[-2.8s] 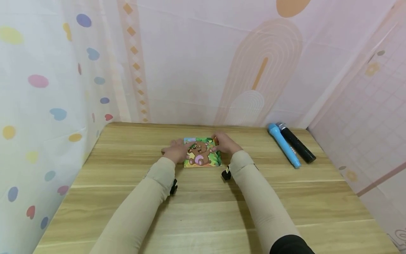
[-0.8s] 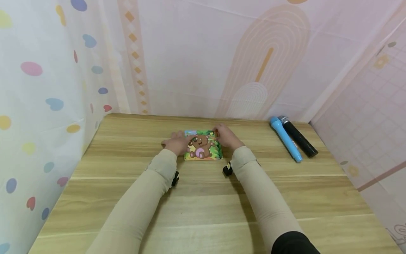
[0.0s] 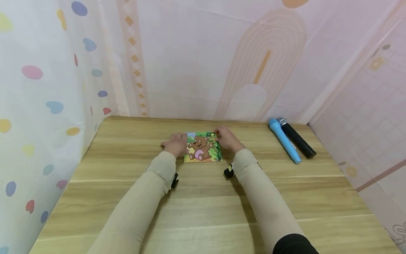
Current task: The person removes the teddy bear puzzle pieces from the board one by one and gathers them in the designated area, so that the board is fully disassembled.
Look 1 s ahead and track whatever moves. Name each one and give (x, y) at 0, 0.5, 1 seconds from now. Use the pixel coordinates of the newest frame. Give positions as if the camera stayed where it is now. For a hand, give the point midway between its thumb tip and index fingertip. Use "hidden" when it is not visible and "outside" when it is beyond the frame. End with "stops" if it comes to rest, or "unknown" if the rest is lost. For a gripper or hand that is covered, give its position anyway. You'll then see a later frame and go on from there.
puzzle piece with green frog: (211, 135) (218, 135) (230, 135)
right hand: (205, 135) (212, 134) (223, 135)

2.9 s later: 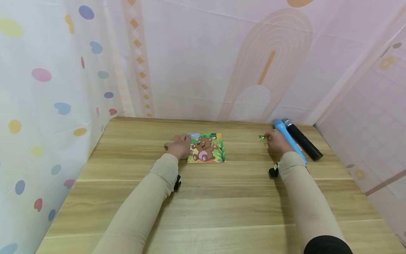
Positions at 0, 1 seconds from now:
right hand: (256, 139) (245, 132)

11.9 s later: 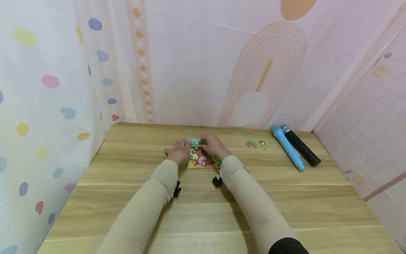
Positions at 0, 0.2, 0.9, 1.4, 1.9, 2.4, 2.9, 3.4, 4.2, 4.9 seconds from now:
puzzle piece with blue sky corner: (195, 143) (196, 143) (204, 142) (214, 140) (226, 140) (232, 142) (235, 143) stops
right hand: (191, 145) (192, 145) (199, 143) (208, 142) (219, 142) (226, 143) (228, 143) (230, 142) (223, 142) (208, 152)

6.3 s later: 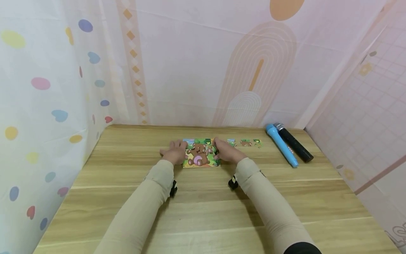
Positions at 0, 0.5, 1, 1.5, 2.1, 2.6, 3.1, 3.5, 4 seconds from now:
puzzle piece with bear paw: (210, 150) (210, 150) (210, 150) (210, 149) (209, 149) (212, 149) (216, 147) (224, 146) (238, 146)
right hand: (203, 152) (203, 152) (203, 150) (203, 150) (203, 149) (205, 147) (211, 145) (217, 144) (230, 144)

